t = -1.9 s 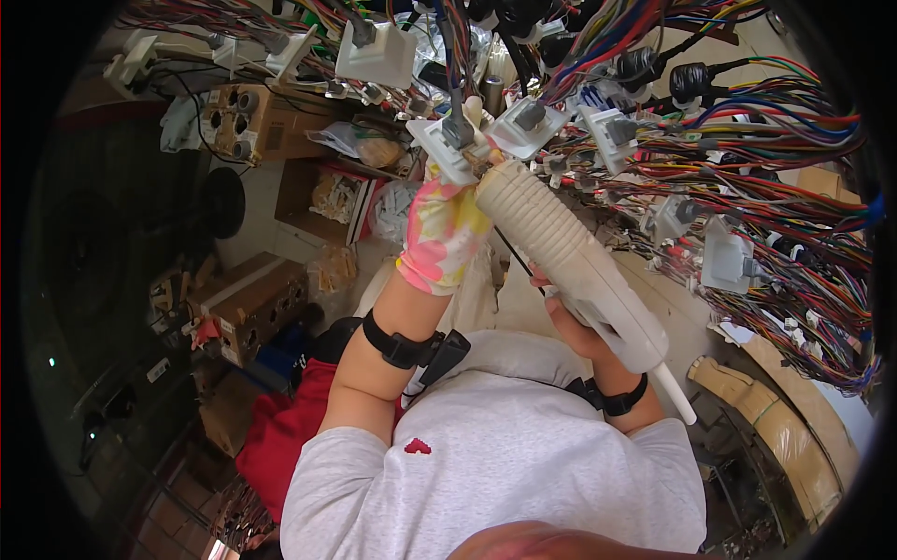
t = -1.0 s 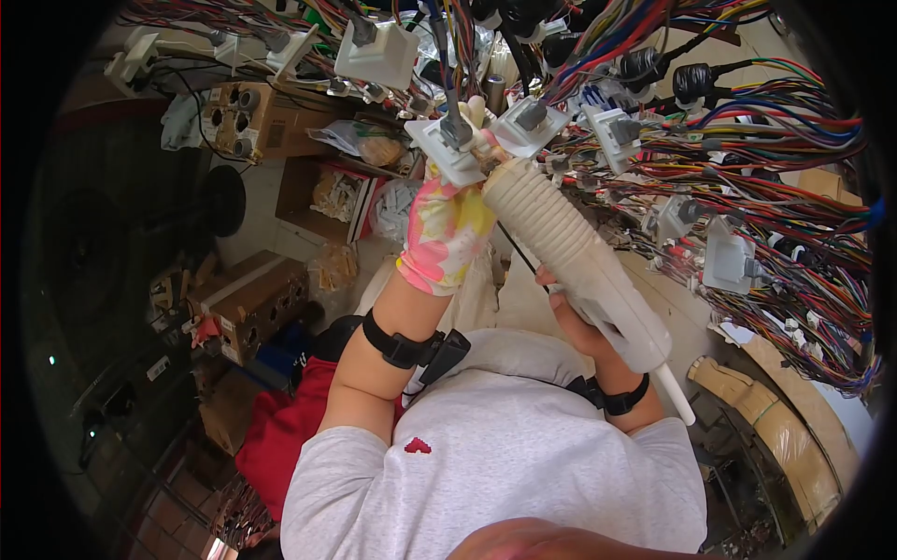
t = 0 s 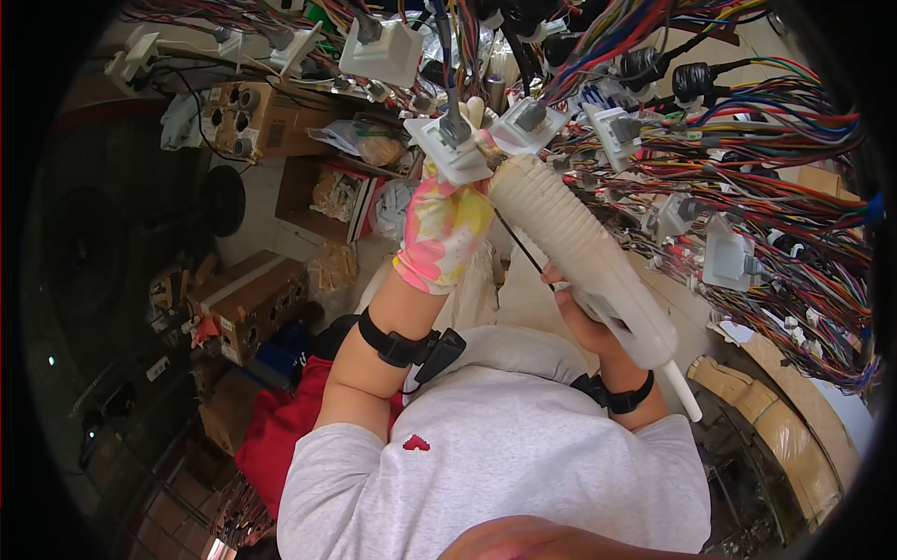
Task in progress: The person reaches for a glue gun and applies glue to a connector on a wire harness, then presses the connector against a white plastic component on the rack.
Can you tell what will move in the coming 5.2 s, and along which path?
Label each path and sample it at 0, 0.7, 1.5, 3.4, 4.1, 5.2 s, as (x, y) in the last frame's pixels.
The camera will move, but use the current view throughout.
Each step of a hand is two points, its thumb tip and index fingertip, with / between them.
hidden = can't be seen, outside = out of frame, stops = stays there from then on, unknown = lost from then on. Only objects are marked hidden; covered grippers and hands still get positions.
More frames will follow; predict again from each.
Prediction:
white square connector with wire harness: (450, 146) (450, 147) (466, 140) stops
right hand: (563, 291)/(553, 275) (555, 295)/(554, 270) (578, 314)/(594, 265) (564, 299)/(553, 278) stops

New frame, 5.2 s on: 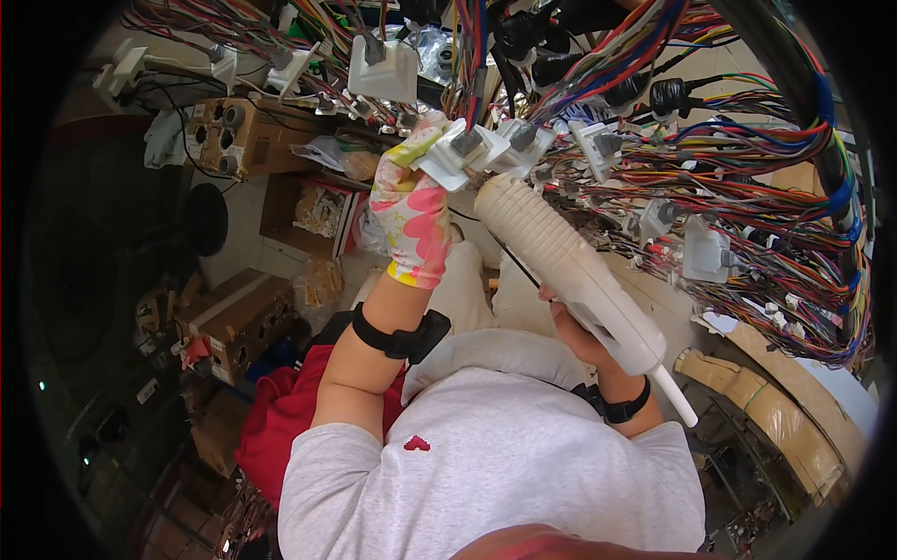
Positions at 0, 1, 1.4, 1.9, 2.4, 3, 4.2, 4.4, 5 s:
white hot glue gun: (572, 273) (588, 267) (588, 262) (590, 256) (591, 253) (592, 256) (587, 261) (592, 256) (593, 264)
left hand: (442, 157)/(431, 131) (444, 157)/(431, 129) (438, 157)/(428, 131) (439, 161)/(428, 134) (440, 160)/(431, 131) (439, 163)/(428, 135) (434, 158)/(423, 130) (434, 154)/(422, 124) (436, 178)/(445, 141)
right hand: (558, 303)/(549, 281) (566, 303)/(569, 283) (565, 303)/(561, 277) (570, 298)/(565, 276) (573, 297)/(566, 273) (567, 299)/(565, 278) (570, 302)/(566, 280) (573, 299)/(569, 276) (568, 314)/(571, 260)

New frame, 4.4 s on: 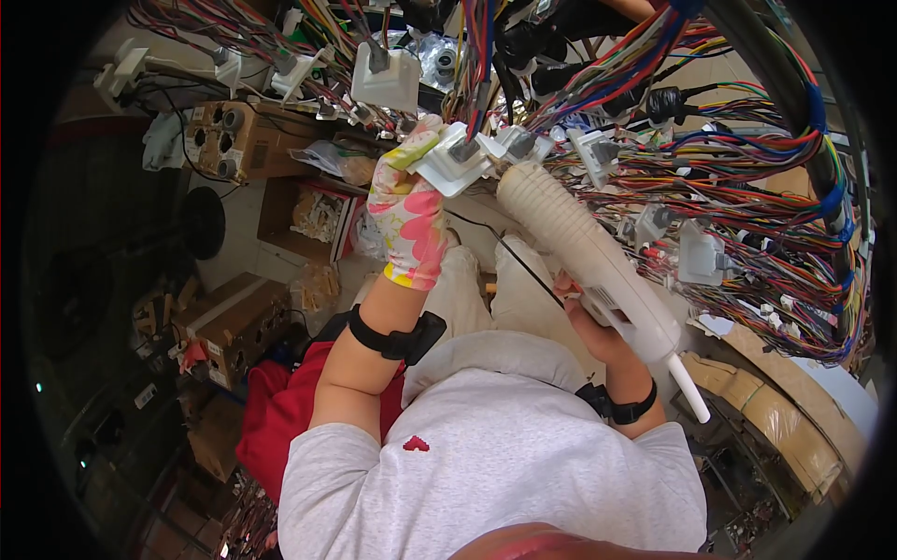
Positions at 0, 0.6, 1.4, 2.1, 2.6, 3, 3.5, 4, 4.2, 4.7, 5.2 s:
white hot glue gun: (590, 260) (591, 269) (581, 265) (580, 265) (581, 265) (578, 266) (581, 266) (595, 261) (603, 269) (616, 285) (630, 296)
white square connector with wire harness: (457, 160) (463, 159) (459, 156) (453, 156) (455, 156) (456, 155) (455, 156) (454, 126) (471, 120) stops
white square connector with wire harness: (520, 150) (520, 150) (520, 150) (520, 150) (520, 150) (520, 150) (520, 150) (520, 150) (520, 150) (549, 178) (553, 210)
left hand: (436, 161)/(424, 132) (437, 185)/(446, 148) (441, 167)/(458, 137) (445, 163)/(455, 128) (445, 164)/(455, 130) (436, 166)/(459, 139) (442, 172)/(456, 138) (444, 147)/(468, 128) (455, 149)/(467, 137) (514, 192)/(519, 178) (530, 239)/(527, 215)
right hand: (571, 303)/(567, 281) (566, 318)/(570, 265) (562, 316)/(566, 269) (557, 311)/(556, 274) (559, 311)/(552, 277) (559, 313)/(555, 277) (561, 314)/(558, 275) (568, 320)/(581, 260) (575, 324)/(585, 275) (589, 328)/(600, 297) (625, 335)/(634, 299)

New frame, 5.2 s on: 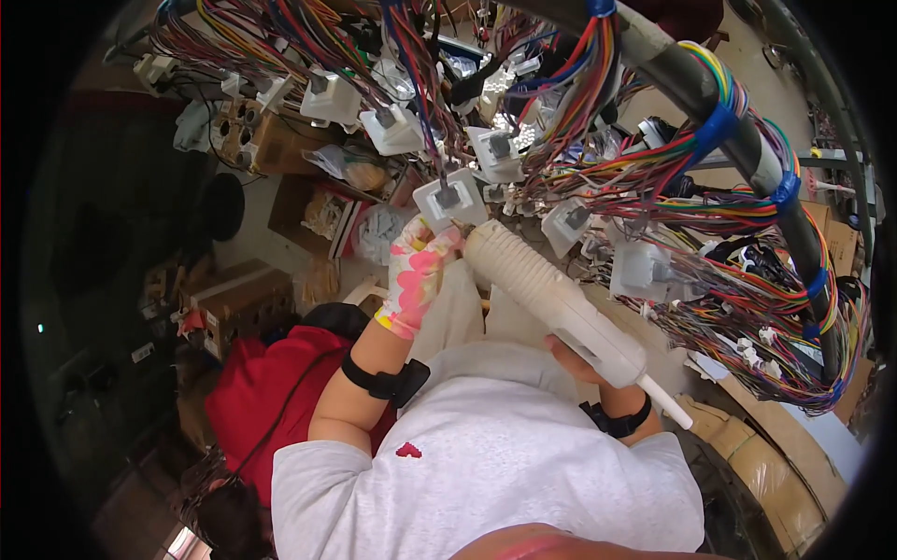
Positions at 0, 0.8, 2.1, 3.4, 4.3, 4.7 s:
white hot glue gun: (555, 301) (533, 303) (540, 300) (534, 303) (539, 295) (546, 295)
right hand: (550, 343)/(557, 304) (512, 338)/(522, 299) (519, 327)/(518, 311) (514, 327)/(516, 308) (517, 324)/(515, 311) (520, 325)/(519, 305)

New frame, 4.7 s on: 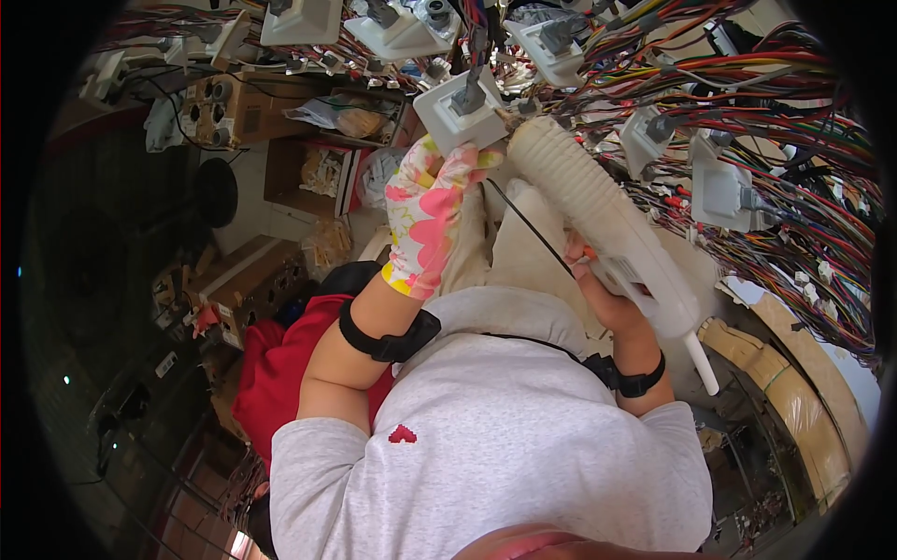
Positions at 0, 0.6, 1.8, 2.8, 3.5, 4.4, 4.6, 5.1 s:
white hot glue gun: (605, 227) (605, 229) (591, 234) (586, 238) (596, 228) (597, 225) (598, 226) (588, 240)
white square connector with wire harness: (462, 112) (484, 112) (479, 115) (473, 114) (469, 113) stops
left hand: (469, 149)/(469, 129) (448, 155)/(461, 136) (446, 147)/(456, 127) (439, 145)/(453, 124) (435, 141)/(454, 121) (433, 141)/(449, 119) (432, 141)/(451, 119) (443, 157)/(437, 159)

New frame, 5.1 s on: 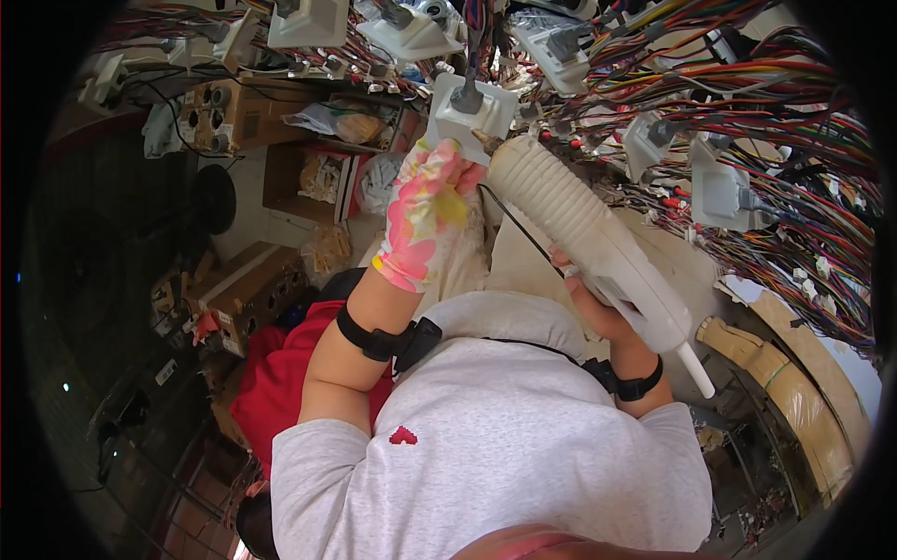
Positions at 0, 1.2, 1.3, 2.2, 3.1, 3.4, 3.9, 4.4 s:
white square connector with wire harness: (469, 113) (486, 126) stops
left hand: (448, 162)/(441, 164) (478, 139)/(497, 95) (476, 131)/(490, 90) (476, 127)/(493, 90) (478, 132)/(499, 94) (477, 136)/(494, 90) (480, 137)/(497, 95) (476, 139)/(488, 89)
right hand: (571, 282)/(573, 249) (572, 294)/(577, 263) (574, 288)/(575, 259) (581, 269)/(568, 252) (582, 273)/(573, 259) (589, 268)/(575, 254) (578, 281)/(578, 258) (574, 279)/(578, 244)

